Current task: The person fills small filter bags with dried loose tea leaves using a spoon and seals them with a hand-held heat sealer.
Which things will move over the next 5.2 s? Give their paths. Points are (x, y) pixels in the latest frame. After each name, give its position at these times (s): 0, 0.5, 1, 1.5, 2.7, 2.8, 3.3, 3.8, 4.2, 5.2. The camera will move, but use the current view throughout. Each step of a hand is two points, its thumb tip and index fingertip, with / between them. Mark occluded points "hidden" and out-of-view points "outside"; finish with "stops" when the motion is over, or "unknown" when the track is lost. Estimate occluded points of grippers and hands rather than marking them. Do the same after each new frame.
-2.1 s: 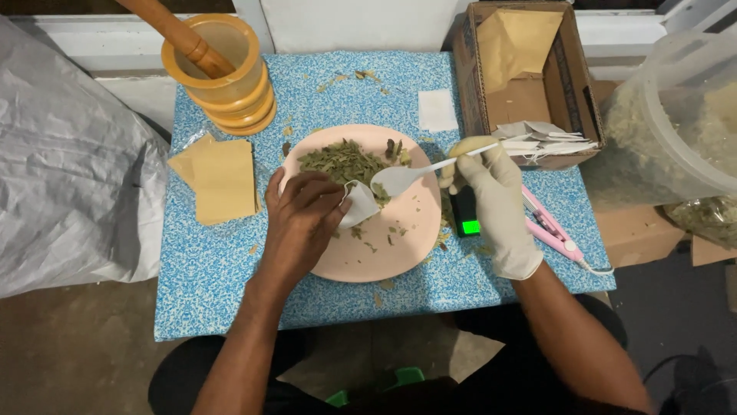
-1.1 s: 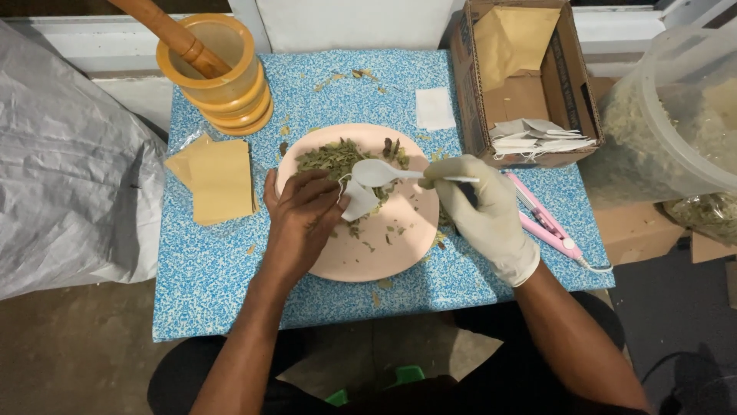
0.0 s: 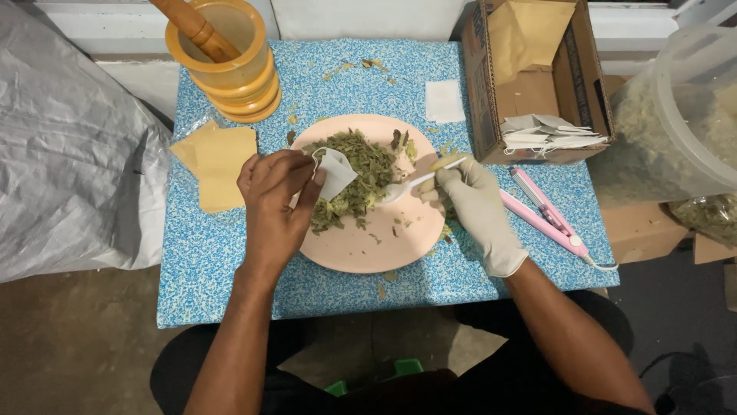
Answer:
white plastic spoon: (419, 180) (426, 173) (444, 161) (443, 162) (414, 180) (414, 179) (403, 196) (432, 179) (441, 178) (429, 192)
white filter bag with drawstring: (335, 173) (340, 177) (351, 188) (362, 197) (373, 200) (369, 198) (371, 198) (364, 196) (325, 171) (331, 153)
left hand: (323, 173)/(324, 171) (329, 177)/(327, 176) (341, 186)/(337, 185) (356, 196)/(350, 194) (368, 202)/(360, 194) (380, 221)/(361, 191) (377, 219)/(360, 186) (369, 213)/(356, 184) (336, 193)/(319, 174) (344, 164)/(332, 148)
right hand: (438, 173)/(428, 170) (443, 166)/(434, 162) (473, 150)/(465, 147) (470, 153)/(464, 148) (434, 174)/(420, 166) (435, 174)/(419, 164) (426, 197)/(405, 193) (463, 185)/(441, 174) (469, 166)/(460, 163) (448, 182)/(440, 180)

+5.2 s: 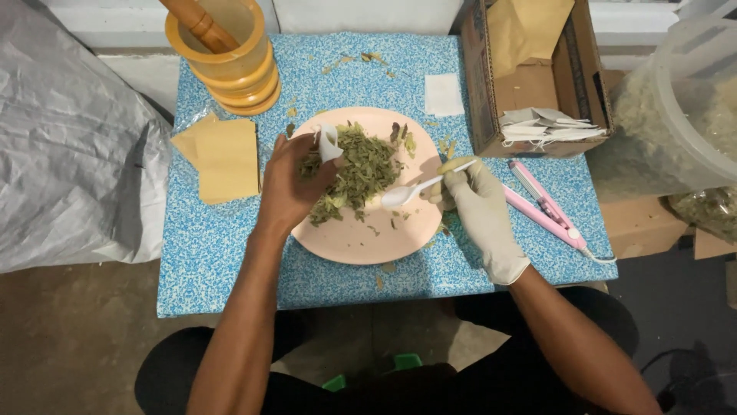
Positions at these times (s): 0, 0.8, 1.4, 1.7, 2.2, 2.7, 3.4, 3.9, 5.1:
white plastic spoon: (427, 183) (412, 180) (428, 182) (446, 166) (432, 153) (399, 175) (370, 187) (417, 198) (405, 172)
white filter bag with drawstring: (329, 144) (331, 138) (330, 165) (350, 179) (362, 187) (366, 187) (317, 164) (324, 166) (325, 173)
left hand: (342, 155)/(331, 139) (341, 150)/(328, 127) (338, 183)/(322, 152) (351, 197)/(339, 173) (366, 201)/(353, 178) (364, 204)/(351, 170) (330, 180)/(306, 149) (335, 183)/(314, 153) (337, 190)/(316, 155)
right hand: (447, 174)/(438, 172) (432, 174)/(425, 171) (450, 173)/(442, 171) (474, 156)/(466, 151) (457, 142)/(450, 136) (417, 172)/(397, 165) (393, 189)/(377, 176) (439, 201)/(428, 196) (426, 164)/(418, 160)

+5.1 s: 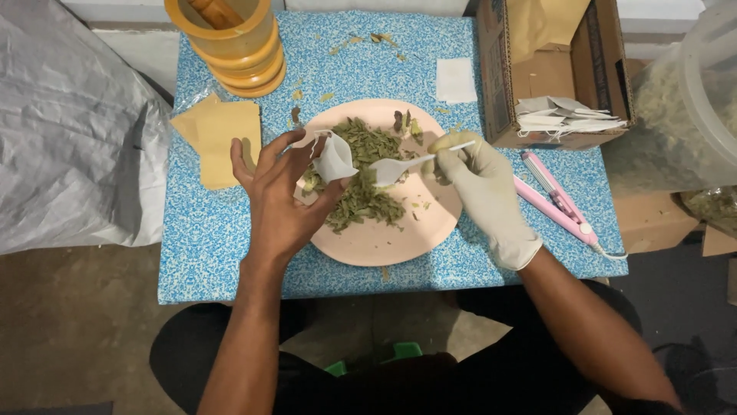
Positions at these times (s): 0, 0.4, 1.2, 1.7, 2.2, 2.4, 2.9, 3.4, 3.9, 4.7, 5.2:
white plastic spoon: (418, 160) (443, 163) (443, 178) (456, 164) (438, 171) (460, 171) (437, 185) (428, 178) (446, 168) (437, 147) (411, 162)
white filter bag with drawstring: (335, 159) (338, 159) (337, 158) (343, 164) (343, 166) (342, 165) (342, 164) (343, 165) (346, 168) (358, 178) (359, 180)
left hand: (347, 178)/(326, 140) (350, 177)/(328, 142) (349, 178)/(329, 143) (354, 184)/(334, 150) (348, 185)/(335, 150) (349, 185)/(332, 150) (350, 185)/(331, 151) (351, 188)/(335, 151) (352, 187)/(335, 153) (357, 194)/(346, 168) (360, 194)/(353, 167)
right hand: (440, 153)/(432, 148) (464, 161)/(453, 154) (464, 170)/(453, 168) (483, 155)/(474, 152) (459, 175)/(452, 168) (483, 165)/(471, 162) (455, 177)/(443, 175) (445, 171)/(435, 170) (470, 158)/(459, 155) (464, 135)/(455, 132) (435, 158)/(420, 149)

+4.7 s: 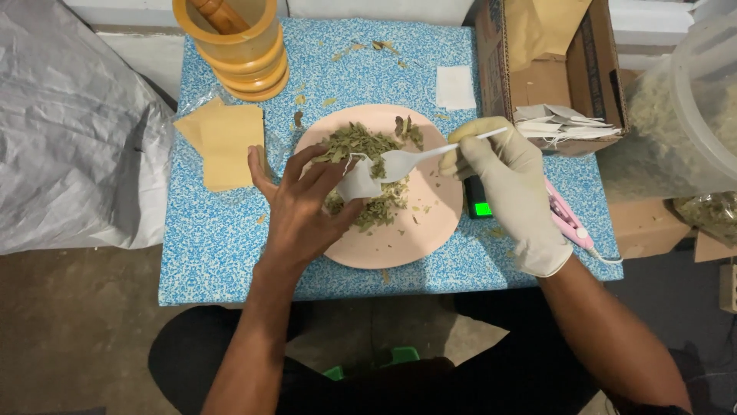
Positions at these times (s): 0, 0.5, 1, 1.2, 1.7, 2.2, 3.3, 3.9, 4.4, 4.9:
white plastic spoon: (438, 151) (413, 165) (462, 176) (454, 180) (444, 180) (436, 180) (436, 183) (466, 136) (449, 110) (445, 179)
white filter bag with drawstring: (359, 181) (360, 183) (351, 174) stops
left hand: (358, 197)/(348, 171) (361, 197)/(355, 170) (357, 195)/(345, 163) stops
right hand: (464, 140)/(455, 137) (437, 162)/(422, 153) (485, 165)/(474, 163) (473, 171)/(463, 169) (462, 169)/(453, 168) (457, 171)/(447, 171) (455, 175)/(445, 174) (496, 129)/(484, 126) (470, 108)/(457, 102) (462, 171)/(453, 170)

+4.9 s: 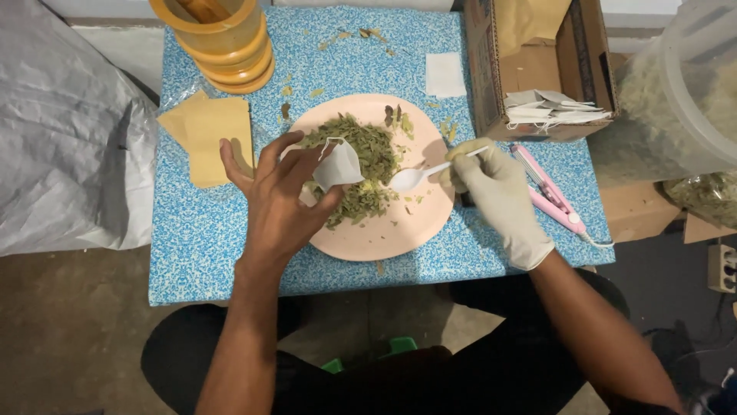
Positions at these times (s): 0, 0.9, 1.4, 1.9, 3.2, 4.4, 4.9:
white plastic spoon: (436, 168) (431, 170) (446, 112) (452, 117) (436, 166) (396, 161) (437, 153)
white filter bag with drawstring: (339, 166) (338, 167) (338, 165) (334, 164) (339, 167) (359, 178) (332, 165)
left hand: (345, 183)/(332, 150) (343, 184)/(331, 152) (345, 185)/(332, 149) (341, 182)/(329, 148) (344, 186)/(333, 150) (367, 196)/(353, 161) (340, 182)/(326, 145)
right hand: (453, 160)/(444, 159) (453, 160)/(442, 159) (469, 105)/(459, 101) (476, 115)/(460, 108) (456, 158)/(446, 156) (415, 158)/(399, 149) (466, 141)/(453, 137)

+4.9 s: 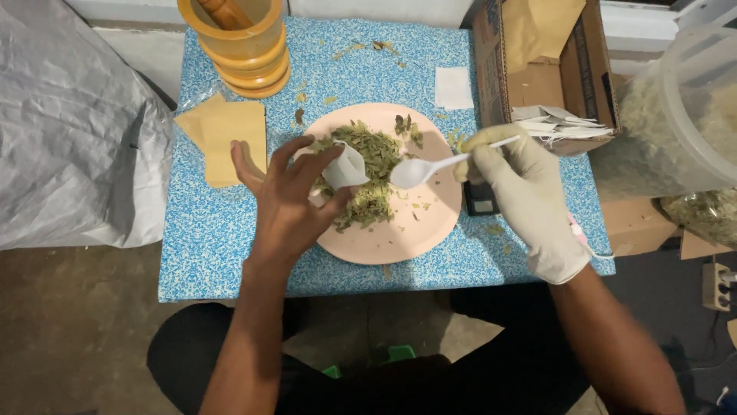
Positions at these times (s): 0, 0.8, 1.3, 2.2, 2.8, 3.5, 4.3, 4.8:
white plastic spoon: (449, 160) (427, 181) (436, 175) (421, 160) (434, 181) (411, 195) (407, 199) (406, 199)
white filter bag with drawstring: (346, 168) (349, 169) (351, 170) (360, 180) (350, 166) (367, 177) (365, 168) (358, 163)
left hand: (353, 185)/(342, 149) (358, 189)/(347, 152) (358, 189)/(350, 153) (364, 193)/(361, 164) (358, 187)/(344, 150) (377, 195)/(362, 159) (373, 185)/(356, 148) (369, 179)/(345, 141)
right hand: (477, 149)/(465, 146) (443, 175)/(434, 174) (461, 169)/(451, 166) (444, 152)/(431, 151) (449, 204)/(441, 201) (404, 221)/(405, 217) stops

